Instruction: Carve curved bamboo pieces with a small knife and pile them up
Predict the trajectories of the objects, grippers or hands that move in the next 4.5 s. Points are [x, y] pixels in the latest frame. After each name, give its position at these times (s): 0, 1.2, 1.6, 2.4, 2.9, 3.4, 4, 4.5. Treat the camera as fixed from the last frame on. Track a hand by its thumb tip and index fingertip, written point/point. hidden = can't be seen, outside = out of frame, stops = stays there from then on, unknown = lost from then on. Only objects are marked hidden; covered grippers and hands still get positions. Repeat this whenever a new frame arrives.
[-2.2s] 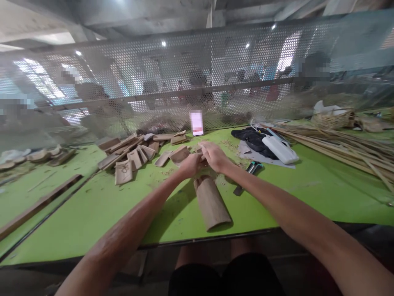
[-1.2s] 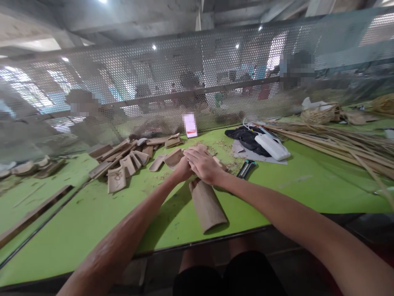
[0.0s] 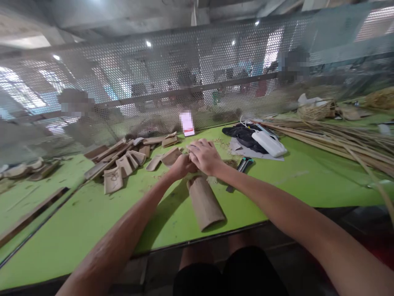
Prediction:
right hand: [191, 153]/[186, 147] [194, 150]/[194, 154] [194, 151]/[193, 153] [195, 150]/[190, 148] [189, 155]/[186, 153] [192, 155]/[189, 154] [191, 154]/[190, 155] [192, 152]/[183, 150]

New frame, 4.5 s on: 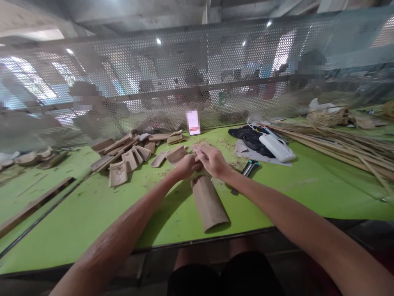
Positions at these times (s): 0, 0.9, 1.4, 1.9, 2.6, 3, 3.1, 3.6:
folded gray sandpaper: [200, 153] [203, 150] [201, 148] [201, 145] [208, 148] [206, 147] [202, 144] [206, 149]
right hand: [198, 151]/[190, 148] [200, 149]/[197, 155] [202, 146]/[201, 157] [203, 147]/[200, 155] [206, 146]/[208, 156] stops

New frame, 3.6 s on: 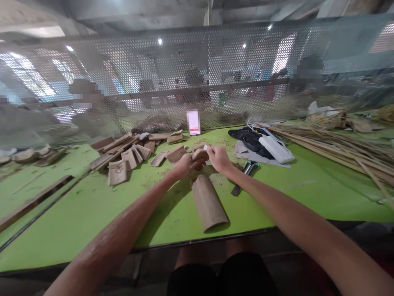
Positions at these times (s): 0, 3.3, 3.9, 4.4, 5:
small curved bamboo piece: [200, 155] [201, 154] [196, 156] [194, 160] [193, 163]
left hand: [206, 159]/[203, 164] [205, 159]/[201, 159] [201, 152]/[203, 151] [194, 146]/[197, 153] [194, 148]/[191, 158]
right hand: [206, 144]/[209, 155] [208, 138]/[200, 144] [206, 144]/[199, 139] [200, 152]/[192, 146] [199, 155]/[195, 153]

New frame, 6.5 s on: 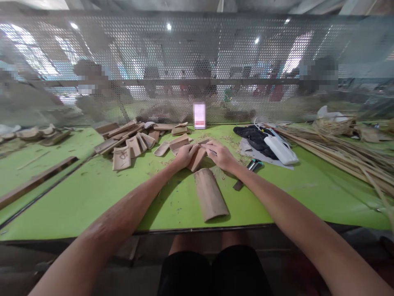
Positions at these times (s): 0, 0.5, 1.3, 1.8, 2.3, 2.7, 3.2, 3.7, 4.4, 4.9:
small curved bamboo piece: [197, 157] [197, 158] [197, 158] [196, 159] [196, 159] [195, 160] [196, 159] [200, 155] [204, 155] [206, 154]
folded gray sandpaper: [211, 151] [209, 153] [209, 153] [207, 153] [206, 152] [204, 154] [205, 153] [206, 149] [209, 145] [209, 142]
left hand: [198, 144]/[197, 153] [198, 145]/[196, 154] [198, 145]/[196, 154] [198, 145]/[195, 154] [197, 145]/[195, 154] [198, 145]/[195, 154] [198, 144]/[195, 154] [200, 142]/[198, 150] [209, 155]/[208, 151] [210, 153]/[206, 152]
right hand: [206, 150]/[198, 146] [205, 153]/[197, 148] [205, 152]/[198, 149] [204, 151]/[197, 147] [203, 151]/[197, 147] [200, 155]/[197, 149] [199, 154]/[200, 148] [201, 150]/[202, 141] [206, 144]/[203, 140] [209, 142]/[203, 139]

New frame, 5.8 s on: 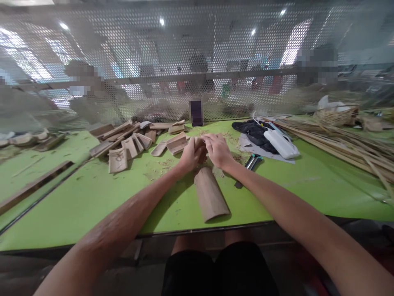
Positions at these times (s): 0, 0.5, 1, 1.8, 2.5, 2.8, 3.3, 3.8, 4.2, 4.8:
folded gray sandpaper: [206, 141] [211, 137] [211, 140] [209, 141] [213, 141] [210, 141] [211, 141] [214, 140] [215, 142] [218, 137]
right hand: [204, 140]/[196, 137] [213, 132]/[206, 137] [209, 140]/[206, 135] [208, 142]/[209, 146] [212, 141]/[210, 145] [209, 141]/[205, 144] [209, 142]/[204, 145] [210, 140]/[210, 146] [211, 141]/[212, 146] [214, 137]/[210, 138]

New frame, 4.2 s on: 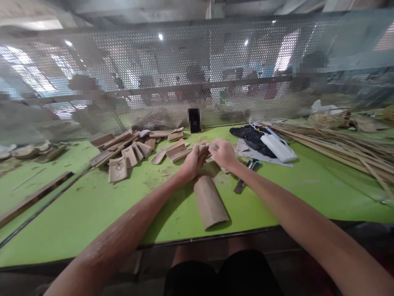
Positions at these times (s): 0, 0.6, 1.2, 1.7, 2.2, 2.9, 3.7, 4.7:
left hand: [209, 153]/[201, 155] [206, 153]/[199, 154] [208, 154]/[207, 153] [210, 154]/[211, 152] [210, 153]/[212, 152] [209, 153]/[211, 152] [209, 154]/[208, 158] [206, 159]/[205, 160]
right hand: [210, 146]/[212, 152] [213, 142]/[209, 144] [206, 147]/[205, 152] [211, 146]/[213, 151] [211, 146]/[208, 149] [210, 147]/[207, 147] [207, 149]/[204, 151] [205, 149]/[202, 150]

